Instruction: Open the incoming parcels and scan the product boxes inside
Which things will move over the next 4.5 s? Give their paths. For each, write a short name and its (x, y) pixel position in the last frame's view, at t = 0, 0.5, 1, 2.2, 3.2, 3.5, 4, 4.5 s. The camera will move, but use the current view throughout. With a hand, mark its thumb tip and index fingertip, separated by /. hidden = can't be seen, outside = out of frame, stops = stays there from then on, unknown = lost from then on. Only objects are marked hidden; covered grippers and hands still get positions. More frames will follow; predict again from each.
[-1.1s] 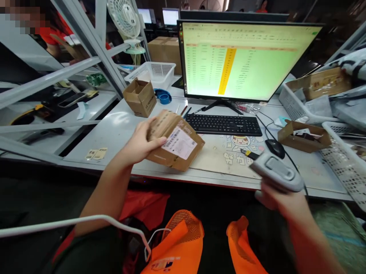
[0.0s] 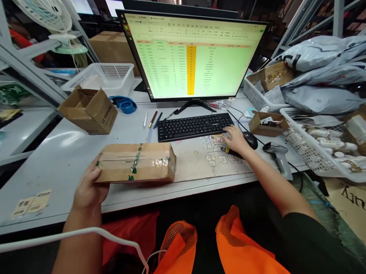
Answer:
taped cardboard parcel with green print: (136, 164) (142, 163) (144, 172) (115, 179) (136, 182) (139, 182) (173, 177) (169, 175)
yellow and black utility knife: (233, 152) (225, 142) (204, 181) (223, 169) (180, 185) (202, 168) (178, 188) (164, 186)
left hand: (105, 164)/(108, 147) (166, 184)/(161, 169) (161, 184)/(157, 184) (101, 198)/(88, 189) (148, 204)/(142, 184) (140, 205)/(138, 177) (168, 196)/(163, 189) (166, 194)/(165, 191)
right hand: (227, 137)/(226, 132) (222, 141)/(225, 135) (212, 185)/(206, 174) (225, 173)/(222, 163) (187, 191)/(181, 180) (208, 171)/(203, 162) (189, 188)/(182, 178) (176, 185)/(173, 178)

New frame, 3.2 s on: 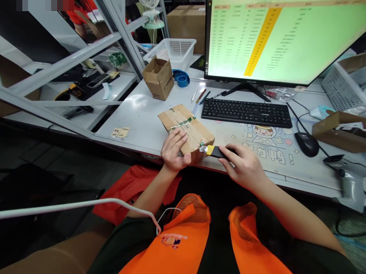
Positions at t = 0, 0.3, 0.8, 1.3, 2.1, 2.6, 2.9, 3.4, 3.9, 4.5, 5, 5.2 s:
taped cardboard parcel with green print: (186, 132) (188, 134) (213, 141) (210, 140) (214, 139) (215, 140) (217, 141) (217, 143) (216, 139) (209, 142) (215, 147) (215, 146)
yellow and black utility knife: (217, 151) (242, 145) (222, 147) (209, 144) (224, 145) (273, 140) (272, 147) (283, 157) stops
left hand: (189, 154)/(189, 138) (185, 151)/(185, 132) (204, 156)/(203, 148) (203, 155)/(203, 151) (209, 153)/(209, 147) (207, 154)/(208, 150) (209, 134)/(212, 120) (208, 130)/(219, 121) (208, 117)/(217, 114) (204, 130)/(209, 124) (207, 126)/(214, 127) (205, 123)/(214, 122)
right hand: (221, 159)/(218, 148) (246, 151)/(243, 142) (228, 153)/(222, 144) (215, 148)/(213, 144) (230, 148)/(226, 143) (280, 142)/(280, 140) (274, 146)/(274, 143) (239, 138)/(240, 124) (243, 141)/(241, 129) (217, 146)/(224, 130) (224, 153)/(233, 156) (225, 152)/(234, 159)

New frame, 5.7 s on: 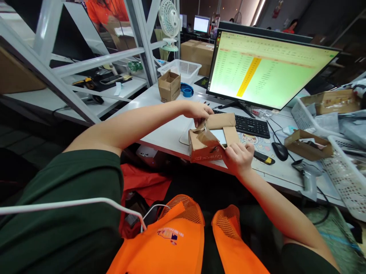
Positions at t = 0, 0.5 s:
left hand: (206, 122)/(214, 122) (199, 119)/(201, 117)

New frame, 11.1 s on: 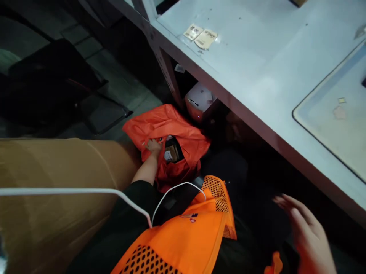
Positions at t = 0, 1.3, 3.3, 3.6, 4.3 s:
red fabric sack: (169, 141) hidden hidden hidden (155, 136)

